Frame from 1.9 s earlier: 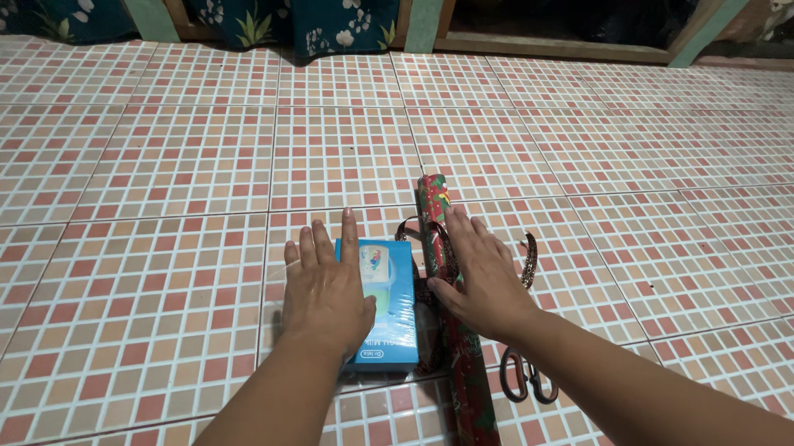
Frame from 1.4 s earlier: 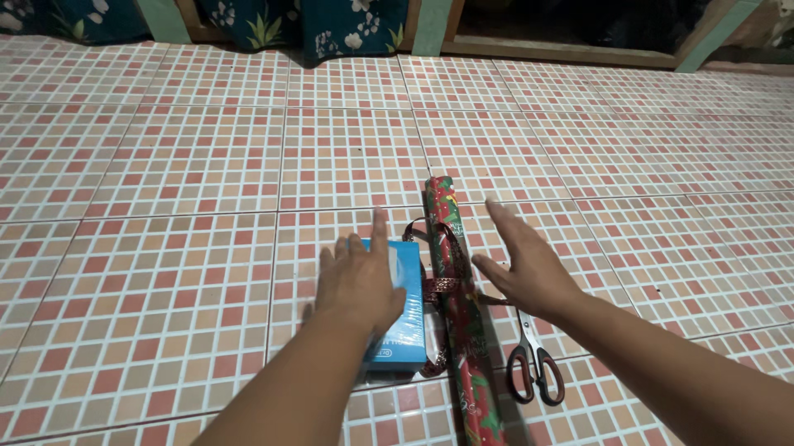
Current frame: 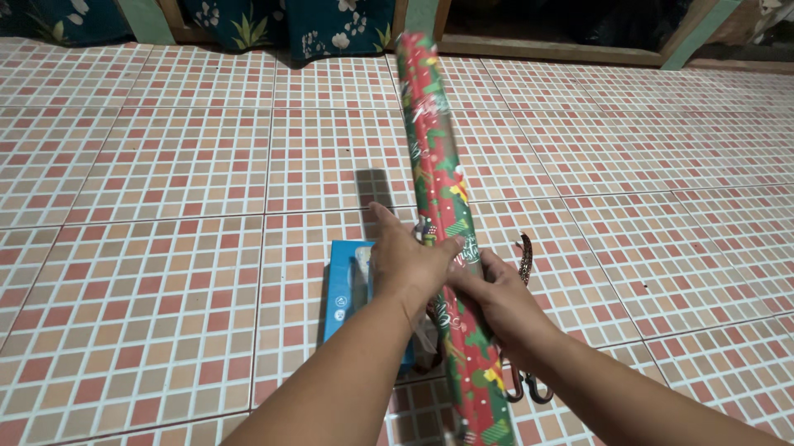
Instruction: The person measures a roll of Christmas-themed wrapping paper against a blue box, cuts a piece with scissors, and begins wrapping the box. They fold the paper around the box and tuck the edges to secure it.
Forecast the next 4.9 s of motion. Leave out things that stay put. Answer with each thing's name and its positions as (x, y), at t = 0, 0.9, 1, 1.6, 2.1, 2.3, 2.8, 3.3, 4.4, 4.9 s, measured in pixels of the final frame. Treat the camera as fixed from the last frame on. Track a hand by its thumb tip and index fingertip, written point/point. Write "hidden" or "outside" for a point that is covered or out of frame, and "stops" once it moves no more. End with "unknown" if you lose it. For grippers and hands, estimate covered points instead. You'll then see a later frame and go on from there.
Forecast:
red and green Christmas wrapping paper: (454, 235) (482, 279) (483, 279) (465, 265) (444, 267) (444, 262) (452, 264) (447, 287) (473, 271) (454, 219)
left hand: (457, 247)/(368, 211) (423, 237)/(342, 190) (424, 230)/(333, 185) (386, 236)/(307, 196) (334, 240)/(254, 203) (328, 228)/(247, 195) (352, 229)/(284, 176) (388, 238)/(298, 183) (418, 224)/(334, 181) (434, 192)/(339, 167)
right hand: (448, 269)/(451, 263) (484, 264)/(470, 283) (477, 268)/(487, 279) (491, 276)/(507, 280) (501, 261)/(511, 268) (512, 254)/(523, 252) (543, 239)/(528, 254) (498, 235)/(499, 233) (464, 251)/(459, 254) (430, 239)/(409, 214)

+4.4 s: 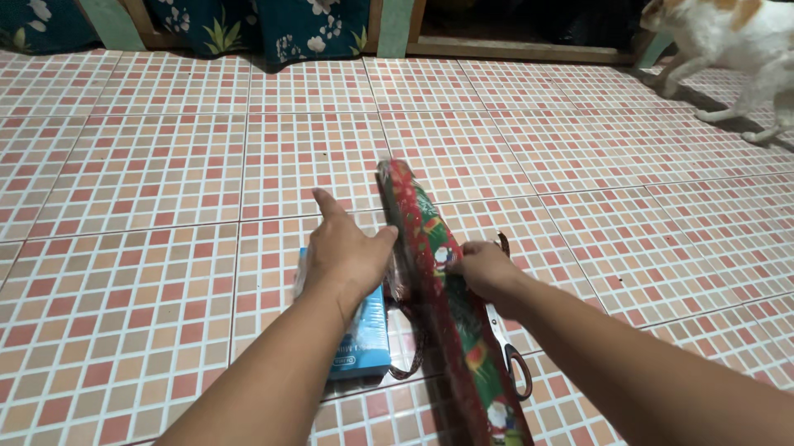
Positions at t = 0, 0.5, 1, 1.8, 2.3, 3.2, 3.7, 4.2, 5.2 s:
red and green Christmas wrapping paper: (444, 279) (404, 229) (411, 216) (443, 239) (442, 270) (426, 291) (408, 298) (421, 263) (346, 229)
left hand: (393, 231)/(307, 190) (408, 199)/(311, 177) (377, 169)/(342, 179) (392, 160)/(406, 175) (371, 196)/(379, 198) (319, 223)/(327, 222) (309, 259)/(268, 273) (433, 245)/(364, 158) (425, 273)/(407, 176)
right hand: (442, 257)/(438, 260) (404, 247)/(383, 221) (425, 205)/(399, 155) (484, 208)/(459, 209) (502, 213)/(485, 211) (505, 225)/(488, 216) (500, 236)/(485, 226) (488, 213)/(484, 212) (491, 395)/(504, 346)

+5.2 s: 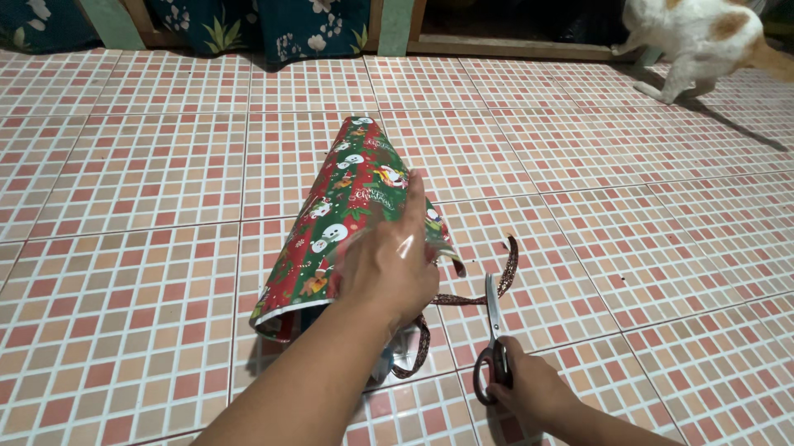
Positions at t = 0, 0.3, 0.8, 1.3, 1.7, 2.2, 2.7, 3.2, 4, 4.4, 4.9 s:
red and green Christmas wrapping paper: (347, 223) (345, 223) (348, 219) (342, 204) (344, 205) (338, 204) (339, 201) (339, 194) (326, 181) (328, 175) (326, 173)
black-handled scissors: (496, 337) (476, 324) (472, 218) (487, 224) (474, 211) (489, 198) (530, 302) (471, 231) (434, 200) (454, 242) (445, 238)
left hand: (427, 268)/(409, 170) (425, 272)/(401, 185) (418, 264)/(372, 173) (401, 231)/(347, 144) (410, 255)/(379, 157) (420, 235)/(408, 131) (405, 233)/(373, 134) (407, 224)/(369, 127) (386, 218)/(355, 132) (386, 207)/(339, 130) (380, 201)/(335, 122)
right hand: (492, 390)/(505, 342) (475, 355)/(505, 322) (474, 196)/(467, 230) (475, 199)/(475, 233) (450, 222)/(462, 222) (483, 188)/(473, 211) (579, 282)/(495, 329) (472, 209)/(447, 245) (412, 186)/(414, 202) (477, 225)/(426, 264) (467, 223)/(417, 264)

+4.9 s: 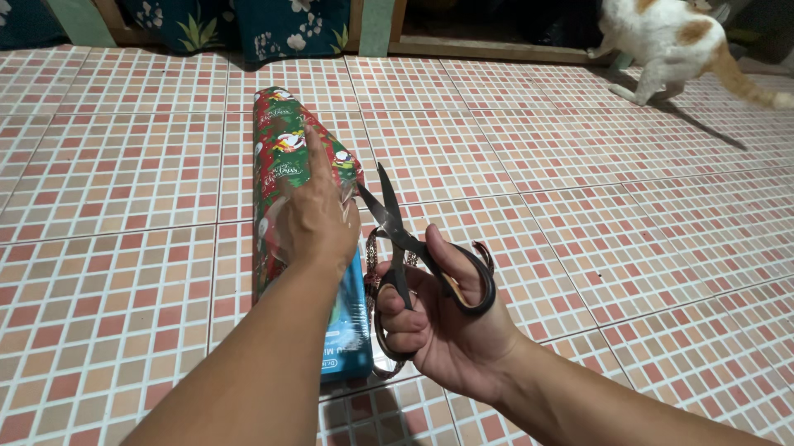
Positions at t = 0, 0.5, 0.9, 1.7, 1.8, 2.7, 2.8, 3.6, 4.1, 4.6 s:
red and green Christmas wrapping paper: (292, 180) (284, 175) (284, 175) (283, 174) (283, 174) (301, 204) (300, 204) (300, 203) (303, 203) (307, 205)
black-handled scissors: (406, 248) (413, 257) (411, 260) (411, 258) (412, 257) (442, 244) (440, 244) (435, 243) (432, 235) (431, 230)
left hand: (350, 207)/(299, 126) (339, 197)/(284, 127) (339, 202)/(285, 130) (337, 201)/(286, 127) (338, 201)/(286, 128) (392, 221)/(386, 133) (394, 225)/(391, 136) (385, 231)/(388, 140) (399, 230)/(396, 136) (399, 233)/(400, 139)
right hand: (434, 228)/(383, 273) (453, 237)/(398, 281) (449, 239)/(392, 286) (450, 238)/(390, 284) (450, 236)/(392, 282) (479, 211)/(420, 253) (478, 214)/(420, 255) (464, 218)/(422, 253) (459, 208)/(417, 244) (453, 198)/(414, 234)

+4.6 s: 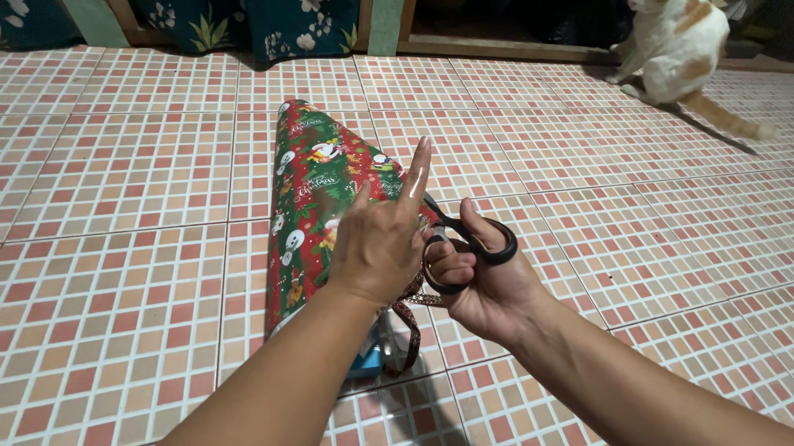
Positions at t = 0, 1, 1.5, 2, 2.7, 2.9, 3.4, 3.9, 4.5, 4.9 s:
red and green Christmas wrapping paper: (325, 201) (313, 198) (292, 197) (307, 200) (328, 203) (323, 208) (327, 212) (332, 212) stops
black-handled scissors: (447, 228) (426, 220) (396, 225) (418, 217) (427, 221) (430, 223) (429, 226) (441, 212) (449, 199) (448, 198)
left hand: (415, 231)/(419, 138) (397, 240)/(392, 136) (366, 250)/(354, 143) (384, 250)/(377, 144) (382, 263)/(380, 158) (391, 256)/(394, 162) (396, 260)/(398, 162) (407, 258)/(408, 153) (419, 271)/(422, 162) (418, 275)/(423, 166)
right hand: (470, 197)/(430, 232) (450, 186)/(423, 231) (411, 191)/(394, 241) (442, 186)/(408, 225) (450, 187)/(416, 228) (457, 190)/(422, 233) (452, 196)/(421, 232) (461, 185)/(428, 216) (465, 169)/(433, 191) (467, 168)/(435, 195)

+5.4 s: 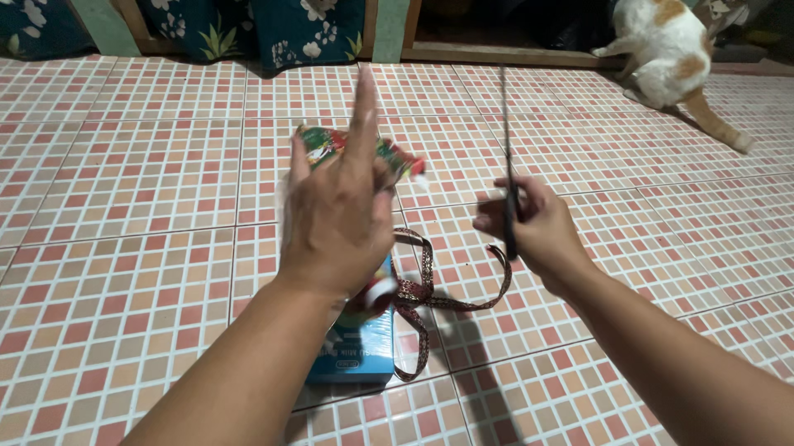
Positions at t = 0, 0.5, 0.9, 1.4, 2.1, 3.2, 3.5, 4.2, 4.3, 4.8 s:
red and green Christmas wrapping paper: (385, 167) (425, 118) (475, 85) (490, 96) (528, 130) (349, 225) (341, 233) (362, 288) (360, 288) (399, 321)
black-handled scissors: (510, 186) (478, 85) (569, 49) (605, 50) hidden (481, 230) (443, 312) (411, 194) (411, 192) (425, 189)
left hand: (382, 187)/(356, 66) (408, 102)/outside (286, 73)/outside (403, 195)/(358, 98) (361, 156)/(275, 88) (309, 207)/(205, 194) (306, 214)/(180, 197) (328, 154)/(227, 154) (351, 156)/(284, 150) (438, 247)/(331, 153)
right hand: (476, 222)/(493, 191) (454, 123)/(468, 87) (544, 50)/(549, 44) (581, 48)/(584, 44) (587, 32)/(577, 36) (457, 233)/(454, 241) (410, 349)/(426, 319) (387, 218)/(388, 218) (390, 216)/(385, 220) (400, 211)/(387, 220)

